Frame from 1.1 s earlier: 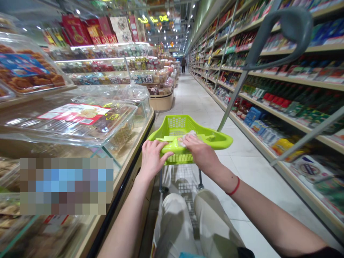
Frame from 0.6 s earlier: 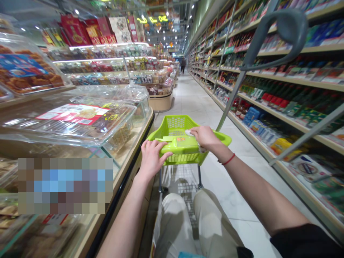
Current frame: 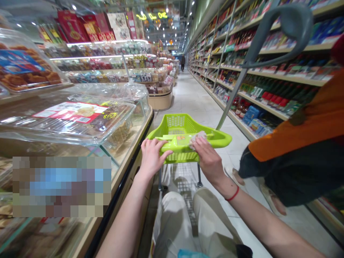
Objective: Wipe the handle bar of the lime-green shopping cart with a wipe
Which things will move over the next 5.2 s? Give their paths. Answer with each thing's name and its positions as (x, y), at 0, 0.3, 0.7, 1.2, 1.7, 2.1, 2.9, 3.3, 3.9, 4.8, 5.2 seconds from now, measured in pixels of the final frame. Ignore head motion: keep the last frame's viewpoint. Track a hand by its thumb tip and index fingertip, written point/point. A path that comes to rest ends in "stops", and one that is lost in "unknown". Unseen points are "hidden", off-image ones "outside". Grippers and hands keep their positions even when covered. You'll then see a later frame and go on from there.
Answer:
white wipe: (198, 138) (175, 139) (213, 138) (181, 140) (224, 139) (211, 138) (229, 136) (193, 137) (195, 134) (185, 133) (187, 142)
right hand: (200, 150)/(190, 141) (177, 156)/(167, 150) (216, 152)/(206, 147) (187, 154)/(177, 150) (228, 147)/(219, 140) (212, 150)/(202, 140) (227, 145)/(219, 137) (191, 145)/(181, 140) (191, 140)/(183, 137) (179, 140)/(174, 139) (190, 156)/(178, 150)

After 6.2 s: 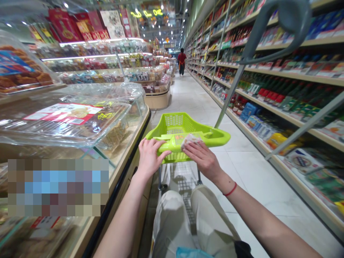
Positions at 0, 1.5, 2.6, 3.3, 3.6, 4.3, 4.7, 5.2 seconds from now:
white wipe: (190, 141) (174, 138) (198, 134) (209, 135) (192, 140) (224, 140) (200, 138) (216, 137)
right hand: (196, 155)/(182, 151) (168, 150)/(162, 147) (181, 134)/(179, 137) (209, 143)/(201, 136) (190, 153)/(181, 144) (222, 149)/(216, 138) (204, 152)/(193, 145) (216, 151)/(206, 141)

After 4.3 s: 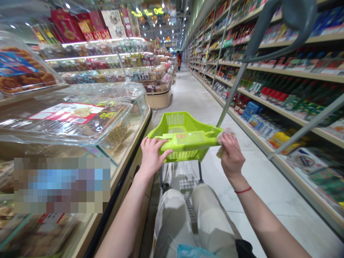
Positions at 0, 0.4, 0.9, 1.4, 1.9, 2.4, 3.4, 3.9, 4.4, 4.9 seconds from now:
white wipe: (225, 138) (201, 137) (218, 135) (222, 138) (192, 133) (191, 133) (192, 141) (168, 147) (178, 143) (155, 148)
left hand: (171, 149)/(168, 142) (171, 149)/(167, 142) (170, 146)/(167, 141) (166, 143)/(166, 141) (171, 147)/(169, 143) (172, 150)/(169, 141) (197, 147)/(192, 132) (171, 149)/(172, 137) (185, 147)/(182, 135) (156, 151)/(157, 139)
right hand: (223, 147)/(217, 137) (205, 151)/(195, 144) (217, 149)/(207, 140) (222, 146)/(215, 139) (188, 143)/(178, 140) (177, 141)/(173, 137) (199, 133)/(199, 137) (197, 132)/(198, 135) stops

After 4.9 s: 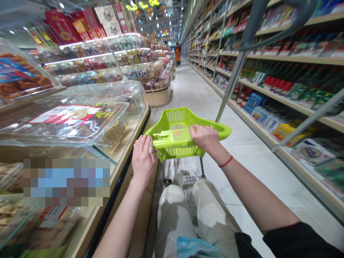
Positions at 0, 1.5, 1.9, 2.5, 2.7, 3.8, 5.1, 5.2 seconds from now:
white wipe: (150, 145) (166, 142) (150, 142) (165, 143) (152, 143) (147, 144) (185, 136) (187, 138)
left hand: (151, 149)/(152, 136) (168, 151)/(175, 134) (147, 148)/(152, 131) (165, 149)/(171, 135) (147, 150)/(153, 132) (145, 148)/(148, 134) (181, 139)/(186, 132) (185, 141)/(191, 136)

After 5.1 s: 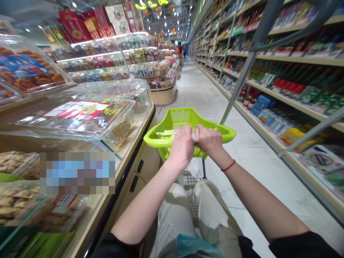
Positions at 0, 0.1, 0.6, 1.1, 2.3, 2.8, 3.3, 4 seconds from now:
white wipe: (190, 135) (192, 138) (181, 134) (186, 135) (171, 133) (193, 141) (170, 139) (172, 141)
left hand: (186, 138)/(191, 131) (190, 140)/(196, 136) (179, 136)/(181, 130) (190, 140)/(190, 130) (173, 136)/(173, 129) (196, 146)/(200, 133) (172, 145)/(170, 132) (177, 144)/(176, 132)
right hand: (197, 128)/(199, 131) (199, 130)/(200, 129) (206, 133)/(209, 138) stops

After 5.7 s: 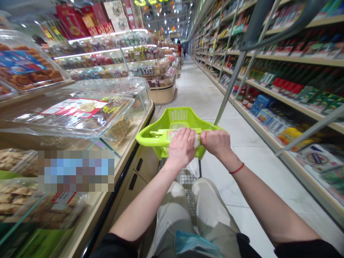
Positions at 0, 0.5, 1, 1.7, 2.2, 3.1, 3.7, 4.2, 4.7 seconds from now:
white wipe: (187, 138) (163, 139) (189, 140) (163, 141) (170, 140) (167, 141) (145, 140) (160, 142) (148, 136)
left hand: (193, 144)/(196, 132) (167, 144)/(165, 131) (193, 144)/(198, 131) (169, 144)/(167, 131) (174, 146)/(177, 134) (173, 149)/(176, 135) (142, 138)/(146, 130) (173, 151)/(174, 136) (148, 128)/(152, 127)
right hand: (204, 132)/(207, 138) (205, 132)/(208, 137) (204, 131)/(207, 137) (207, 132)/(210, 137) (208, 132)/(211, 137) (211, 132)/(214, 137) stops

